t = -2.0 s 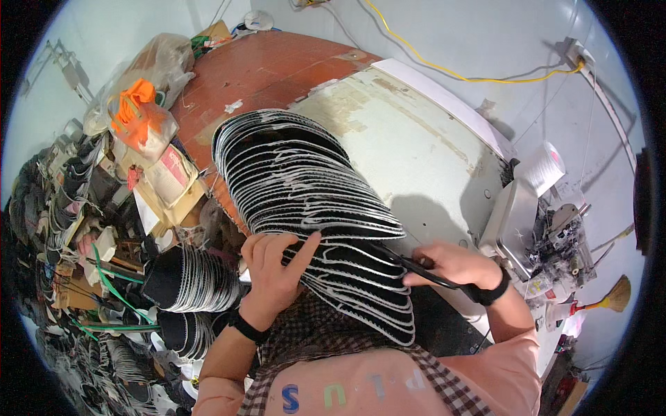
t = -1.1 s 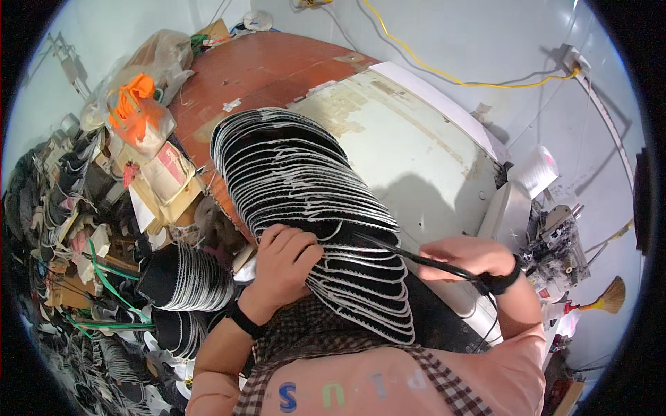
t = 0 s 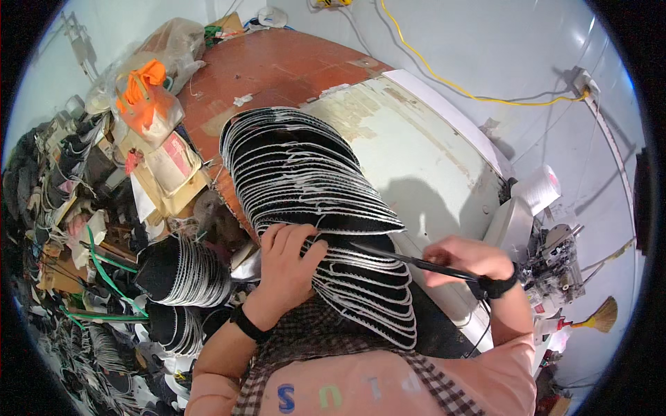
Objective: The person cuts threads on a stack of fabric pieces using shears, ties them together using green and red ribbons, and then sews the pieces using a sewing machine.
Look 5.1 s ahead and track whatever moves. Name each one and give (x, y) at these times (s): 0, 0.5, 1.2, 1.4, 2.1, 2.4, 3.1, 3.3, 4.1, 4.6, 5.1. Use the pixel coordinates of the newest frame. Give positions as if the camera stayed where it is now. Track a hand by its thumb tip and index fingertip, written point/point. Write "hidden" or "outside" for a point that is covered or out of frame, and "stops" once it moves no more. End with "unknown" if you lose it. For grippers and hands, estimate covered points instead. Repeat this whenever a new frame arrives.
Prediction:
stack of black white-edged fabric pieces: (321, 213) (318, 215) (317, 213) (317, 214) (315, 219) (314, 214) (309, 216) stops
black shears: (413, 261) (403, 247) (424, 256) (400, 245) (379, 234) (424, 247) (425, 255) (396, 238) (394, 233) (370, 219) (384, 229)
left hand: (320, 266)/(323, 245) (312, 275)/(321, 238) (317, 272)/(321, 230) (318, 271)/(320, 240) (322, 271)/(314, 245) (323, 266)/(318, 235) (297, 258)/(296, 221) (299, 258)/(304, 228) (302, 263)/(310, 231) (307, 296)/(317, 240) (303, 230)/(291, 191)
right hand: (422, 280)/(432, 272) (405, 263)/(423, 261) (435, 280)/(443, 275) (397, 257)/(419, 270) (367, 241)/(398, 246) (431, 268)/(444, 263) (432, 279)/(443, 268) (394, 250)/(410, 265) (386, 250)/(423, 244) (362, 231)/(399, 237) (379, 242)/(401, 255)

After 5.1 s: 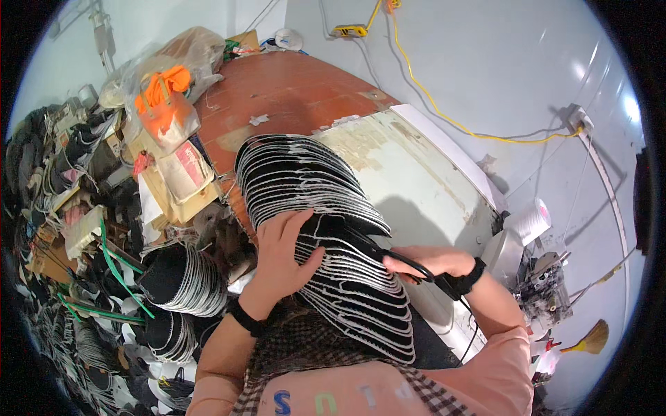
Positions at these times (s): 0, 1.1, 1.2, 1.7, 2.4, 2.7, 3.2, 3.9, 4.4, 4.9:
black shears: (387, 253) (411, 270) (411, 273) (374, 255) (390, 254) (392, 256) (394, 254) (381, 237) (367, 238) (361, 224)
left hand: (316, 248)/(309, 211) (316, 245)/(309, 237) (315, 245)/(307, 237) (316, 246)/(307, 241) (317, 245)/(309, 245) (315, 238)/(310, 232) (311, 234)/(304, 229) (310, 234)/(309, 209) (310, 233)/(304, 224) (311, 228)/(307, 211)
right hand: (383, 264)/(400, 277) (421, 284)/(434, 282) (423, 288)/(436, 284) (364, 261)/(383, 268) (388, 274)/(414, 263) (390, 270)/(410, 274) (401, 275)/(421, 261) (374, 247)/(394, 266) (358, 248)/(384, 252) (354, 237)/(374, 251)

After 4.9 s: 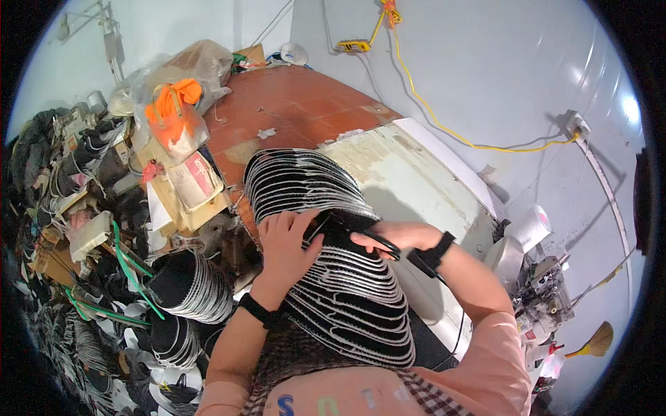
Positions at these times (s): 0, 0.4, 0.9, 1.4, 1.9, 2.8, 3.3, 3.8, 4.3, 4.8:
black shears: (365, 233) (407, 253) (380, 246) (402, 253) (381, 243) (377, 233) (395, 245) (394, 250) (365, 227) (400, 244)
left hand: (318, 236)/(315, 220) (320, 232)/(307, 229) (314, 232)/(311, 215) (315, 235)/(307, 232) (313, 232)/(303, 233) (317, 230)/(309, 225) (318, 230)/(312, 208) (314, 232)/(307, 220) (319, 233)/(312, 225) (318, 232)/(314, 213)
right hand: (359, 244)/(377, 258) (408, 269)/(423, 265) (371, 257)/(396, 262) (406, 270)/(416, 267) (376, 255)/(399, 257) (375, 242)/(398, 254) (392, 257)/(408, 258) (396, 263)/(414, 265) (357, 235)/(379, 251) (398, 258)/(417, 256)

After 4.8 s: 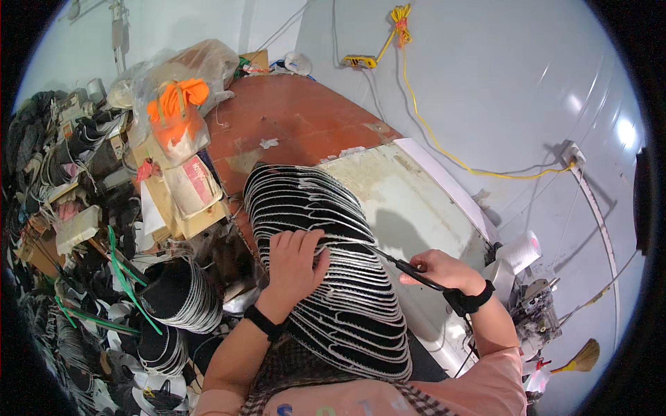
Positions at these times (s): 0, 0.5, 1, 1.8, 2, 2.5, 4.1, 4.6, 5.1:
black shears: (402, 265) (380, 260) (361, 244) (369, 247) (389, 243) (366, 243) (356, 238) (349, 235) (355, 228)
left hand: (324, 251)/(321, 232) (320, 251)/(314, 240) (323, 252)/(319, 243) (323, 248)/(313, 232) (327, 246)/(313, 229) (330, 242)/(316, 227) (322, 232)/(306, 208) (318, 231)/(300, 205) (318, 232)/(304, 225)
right hand: (400, 279)/(417, 277) (373, 269)/(394, 273) (352, 250)/(376, 264) (364, 256)/(384, 261) (387, 257)/(404, 265) (361, 253)/(382, 260) (350, 246)/(371, 256) (342, 244)/(359, 248) (347, 231)/(367, 254)

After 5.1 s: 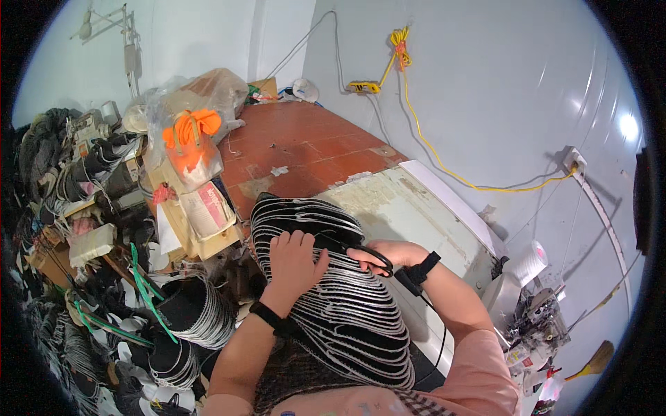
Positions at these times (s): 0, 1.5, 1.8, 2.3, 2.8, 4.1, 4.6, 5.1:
black shears: (359, 249) (371, 253) (364, 243) (363, 253) (338, 235) (357, 244) (323, 230) (330, 228)
left hand: (325, 253)/(312, 247) (323, 249)/(307, 238) (324, 248)/(305, 237) (324, 246)/(303, 234) (321, 245)/(301, 234) (315, 240)/(298, 223) (313, 239)/(297, 235) (312, 238)/(298, 235)
right hand: (351, 251)/(372, 273) (359, 261)/(386, 265) (359, 251)/(381, 263) (356, 257)/(381, 265) (327, 236)/(346, 251) (346, 250)/(371, 254) (318, 240)/(341, 244) (324, 235)/(347, 248)

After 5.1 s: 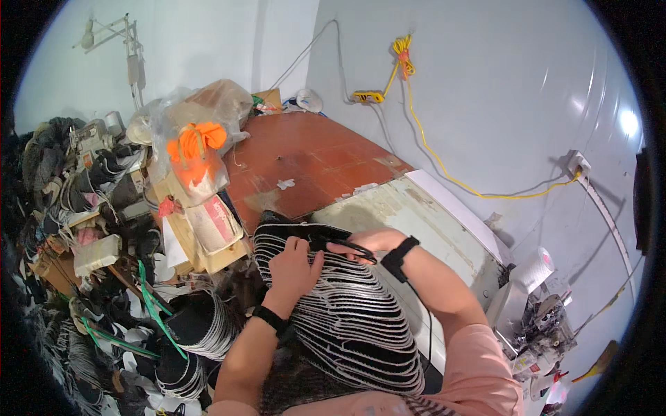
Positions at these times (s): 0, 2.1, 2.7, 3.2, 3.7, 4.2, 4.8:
stack of black white-edged fabric pieces: (337, 301) (337, 283) (348, 280) (366, 334) (243, 353) (34, 305) (130, 343)
black shears: (338, 242) (431, 283) stops
left hand: (320, 254)/(306, 250) (263, 217)/(265, 212) (275, 229)/(285, 233) (292, 295)/(300, 294) (141, 341)/(124, 326) unknown
right hand: (332, 249)/(356, 262) (340, 362)/(336, 331) (342, 323)/(339, 295) (430, 322)/(412, 325) (326, 386)/(298, 360) (100, 349)/(90, 345) (179, 366)/(169, 371)

